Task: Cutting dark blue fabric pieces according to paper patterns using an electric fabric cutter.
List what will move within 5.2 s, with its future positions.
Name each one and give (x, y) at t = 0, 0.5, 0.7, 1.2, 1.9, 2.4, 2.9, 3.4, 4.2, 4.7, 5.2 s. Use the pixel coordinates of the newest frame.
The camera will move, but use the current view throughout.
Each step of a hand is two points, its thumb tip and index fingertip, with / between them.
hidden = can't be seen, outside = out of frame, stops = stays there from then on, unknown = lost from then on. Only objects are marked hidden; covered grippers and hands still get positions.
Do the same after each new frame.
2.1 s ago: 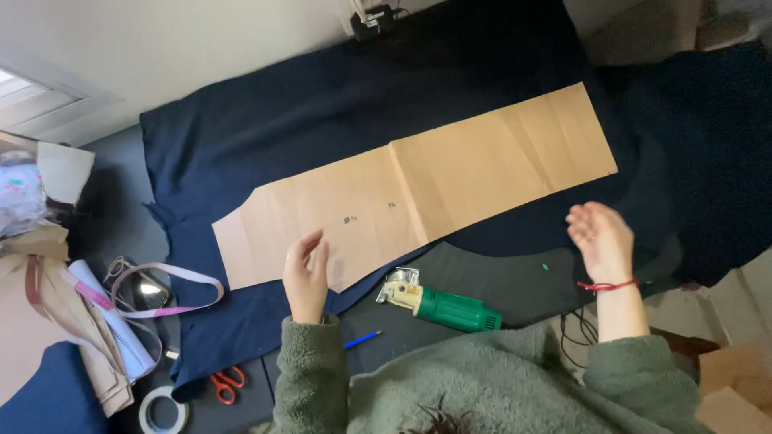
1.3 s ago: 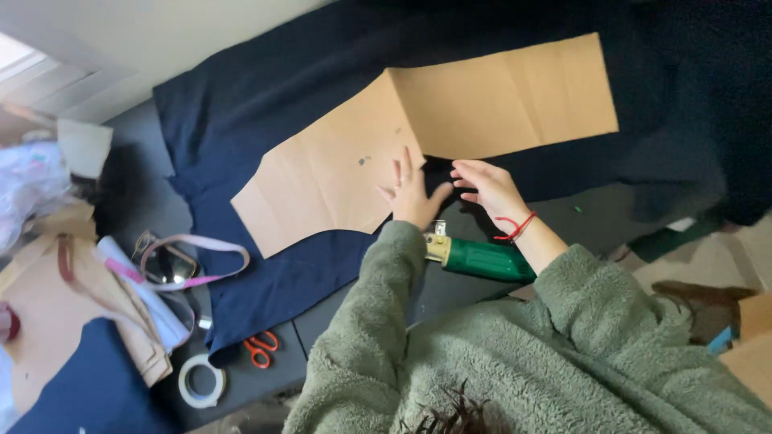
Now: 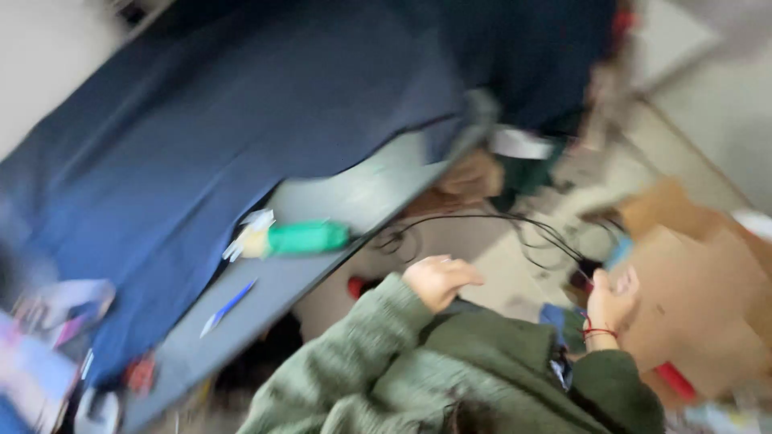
green electric fabric cutter: (289, 239) (289, 239) (261, 211) (337, 197) (243, 238) (218, 245) (207, 246) (186, 240) (160, 239) (193, 225) (161, 240)
pink measuring tape: (66, 313) (66, 313) (66, 313) (106, 299) (104, 314) stops
left hand: (460, 281)/(479, 282) (383, 241)/(391, 231) (256, 247)/(252, 239) (109, 322)/(93, 318) (289, 222)/(283, 211) (296, 221)/(292, 212) (296, 220)/(291, 214) (295, 224)/(289, 218) (293, 224)/(279, 223) (255, 199)/(222, 197) (283, 212)/(249, 229)
right hand: (595, 267)/(633, 264) (395, 196)/(376, 158) (391, 172)/(365, 138) (433, 186)/(439, 161) (351, 234)/(363, 203) (329, 226)/(342, 197) (321, 219)/(330, 191) (309, 199)/(307, 182) (289, 190)/(284, 172) (309, 184)/(307, 160) (286, 188)/(283, 169)

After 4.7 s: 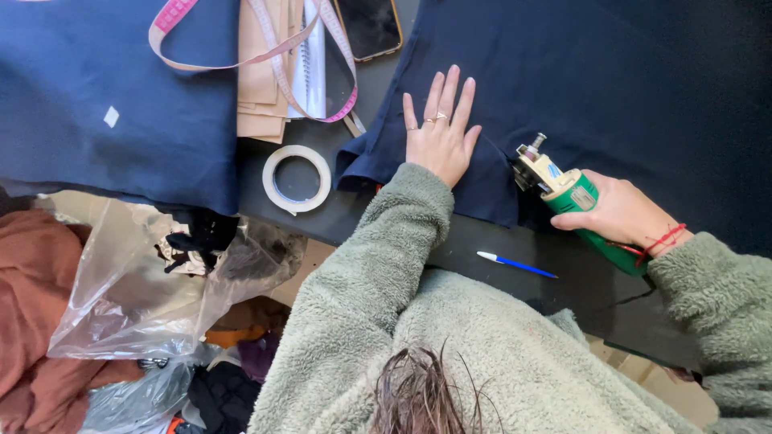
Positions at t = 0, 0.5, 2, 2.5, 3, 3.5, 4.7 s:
green electric fabric cutter: (569, 195) (555, 171) (597, 233) (607, 234) (606, 234) (604, 231) (632, 241)
left hand: (479, 127)/(470, 79) (479, 178)/(440, 144) (577, 303)/(556, 247) (576, 299)/(555, 246) (577, 300)/(556, 246) (577, 297)/(555, 244) (596, 301)/(589, 246)
right hand: (559, 223)/(569, 190) (548, 200)/(556, 170) (771, 270)/(738, 185) (751, 244)/(706, 186) (746, 241)/(709, 185) (742, 238)/(706, 183) (742, 254)/(739, 215)

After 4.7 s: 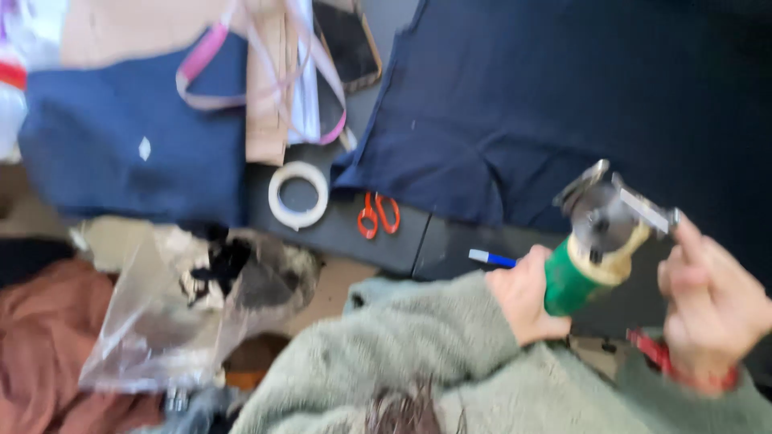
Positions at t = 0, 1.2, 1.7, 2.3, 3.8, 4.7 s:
green electric fabric cutter: (591, 253) (584, 372) (580, 349) (515, 352) (578, 237) (560, 216)
left hand: (567, 313)/(553, 261) (604, 351)/(600, 331) outside/(595, 367) outside/(485, 429) (460, 224)/(467, 205) (461, 216)/(463, 220)
right hand: (688, 257)/(683, 222) (691, 413)/(677, 397) (600, 398)/(610, 365) (560, 413)/(556, 350) (596, 283)/(593, 236) (568, 251)/(572, 215)

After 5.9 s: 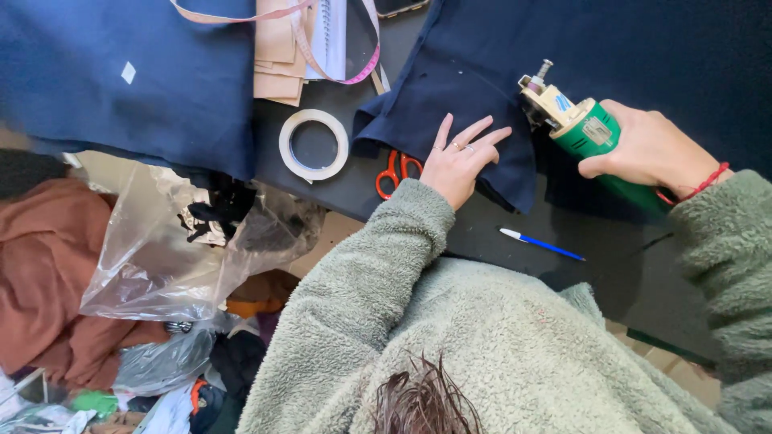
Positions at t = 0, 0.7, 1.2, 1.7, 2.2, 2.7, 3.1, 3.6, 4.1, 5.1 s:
green electric fabric cutter: (585, 130) (543, 83) (512, 49) (484, 35) (483, 110) (448, 53) (441, 14) outside outside outside
curved dark blue fabric offcut: (452, 127) (448, 122) (445, 114) (431, 140) (192, 5) stops
left hand: (482, 160)/(488, 163) (476, 160)/(486, 159) (470, 159)/(483, 152) (395, 162)/(432, 125) outside outside outside outside outside outside
right hand: (589, 169)/(599, 130) (554, 124)/(559, 91) (524, 90)/(527, 56) (488, 83)/(494, 38) (455, 137)/(485, 122) (414, 46)/(452, 69) outside/(447, 31) outside outside outside

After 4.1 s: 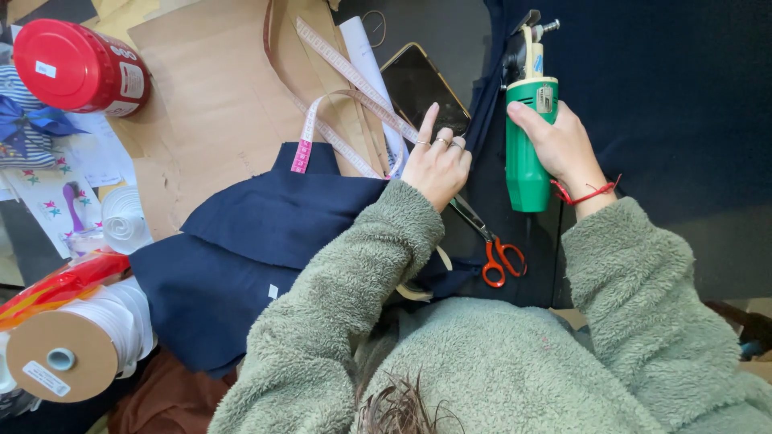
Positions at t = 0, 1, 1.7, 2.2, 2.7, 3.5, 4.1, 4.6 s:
green electric fabric cutter: (531, 108) (530, 23) outside (611, 194) (607, 326) outside outside outside
narrow dark blue fabric strip: (485, 96) (475, 73) (464, 182) (283, 375) hidden hidden hidden hidden
left hand: (464, 146)/(460, 155) (455, 151)/(454, 158) (455, 207)/(451, 199) (259, 423)/(256, 411) (379, 360)/(378, 342) (505, 349)/(501, 340) outside outside
right hand: (498, 107)/(522, 114) (516, 20)/(519, 30) outside (612, 188)/(583, 187) (611, 359)/(586, 299) outside outside outside

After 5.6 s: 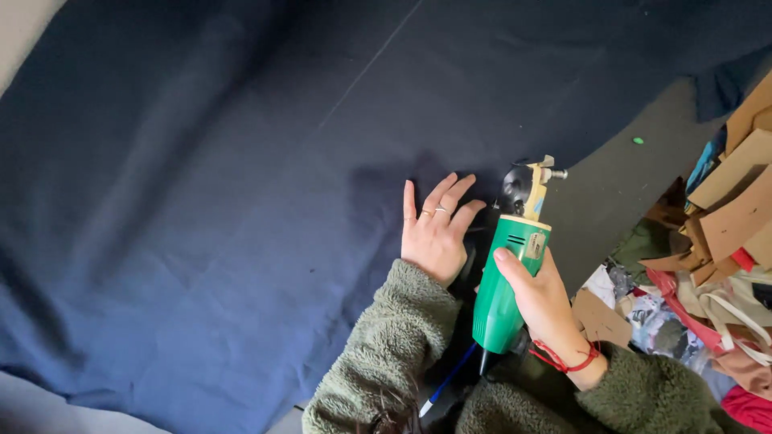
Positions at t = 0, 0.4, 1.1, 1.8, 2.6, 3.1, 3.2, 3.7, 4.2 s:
green electric fabric cutter: (515, 247) (523, 229) (550, 192) (557, 171) (572, 236) (617, 233) (601, 230) (595, 188) (576, 193)
left hand: (460, 213)/(483, 202) (460, 213)/(480, 204) (468, 208)/(476, 203) (461, 205)/(476, 201) (474, 222)/(485, 205) (567, 375)/(563, 376) (552, 388)/(551, 392) (547, 391)/(544, 382) (511, 379)/(500, 370)
right hand: (497, 254)/(502, 247) (505, 229)/(511, 226) (540, 183)/(539, 188) (548, 163)/(546, 172) (562, 263)/(560, 241) (655, 266)/(639, 218) (644, 262)/(621, 216) (660, 210)/(610, 172) (640, 211)/(582, 176)

